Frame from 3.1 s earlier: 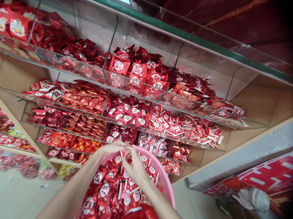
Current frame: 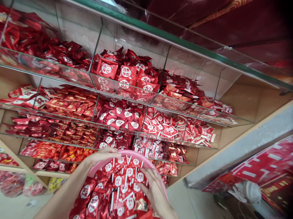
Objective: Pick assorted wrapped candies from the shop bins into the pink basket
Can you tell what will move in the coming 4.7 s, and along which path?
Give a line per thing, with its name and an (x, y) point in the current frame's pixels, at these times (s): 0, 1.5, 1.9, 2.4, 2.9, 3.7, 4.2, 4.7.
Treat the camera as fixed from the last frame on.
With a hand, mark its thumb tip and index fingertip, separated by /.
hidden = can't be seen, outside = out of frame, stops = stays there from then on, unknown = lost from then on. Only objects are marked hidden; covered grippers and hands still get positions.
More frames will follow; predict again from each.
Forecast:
red lollipop packet: (141, 177) (141, 190) stops
red lollipop packet: hidden (160, 119) (135, 163) (124, 167) (124, 165) (126, 162) (123, 161) (123, 161)
right hand: (141, 184)/(139, 169) (156, 121)/(158, 110) (135, 170)/(132, 153) (125, 175)/(122, 157) (124, 161)/(124, 161) (132, 156)/(131, 160) (130, 165)/(135, 172) (132, 165)/(134, 168)

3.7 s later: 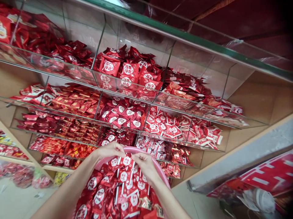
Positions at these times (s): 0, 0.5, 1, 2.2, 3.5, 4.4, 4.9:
red lollipop packet: hidden hidden hidden (159, 128) (127, 165) (126, 163) (128, 167)
right hand: (133, 155)/(132, 159) (132, 164)/(137, 171) (133, 164)/(135, 168) (157, 126)/(160, 126) (126, 158)/(131, 163) (125, 169)/(126, 157) (126, 174)/(126, 159)

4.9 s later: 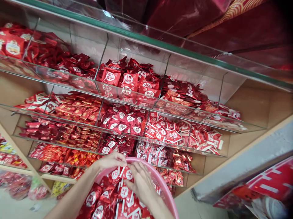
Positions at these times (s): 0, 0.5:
red lollipop packet: (129, 175) (124, 180)
right hand: (126, 182)/(127, 166) (146, 173)/(146, 163)

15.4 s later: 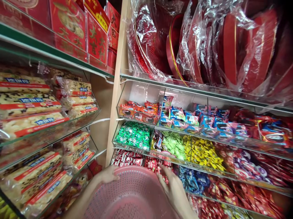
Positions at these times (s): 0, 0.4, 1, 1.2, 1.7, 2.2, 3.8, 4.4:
pink plastic basket: (130, 200) (128, 196) (127, 213) (130, 214) (135, 218) (135, 208) (134, 211) (136, 213)
green wrapped candy: hidden (140, 134) (133, 168) (128, 189) (125, 199) (122, 196) stops
green wrapped candy: hidden hidden hidden hidden hidden hidden (135, 181) (134, 193)
left hand: (119, 179)/(122, 177) (117, 176)/(118, 176) (117, 173)/(120, 173) (120, 174)/(121, 173) (122, 176)/(122, 175) (121, 176)/(122, 175) (122, 173)/(123, 171) (124, 173)/(125, 171)
right hand: (160, 174)/(158, 167) (139, 137)/(139, 135) (132, 164)/(133, 161) (128, 185)/(132, 181) (126, 198)/(128, 196) (128, 186)/(129, 185) (135, 181)/(136, 176) (136, 189)/(138, 191)

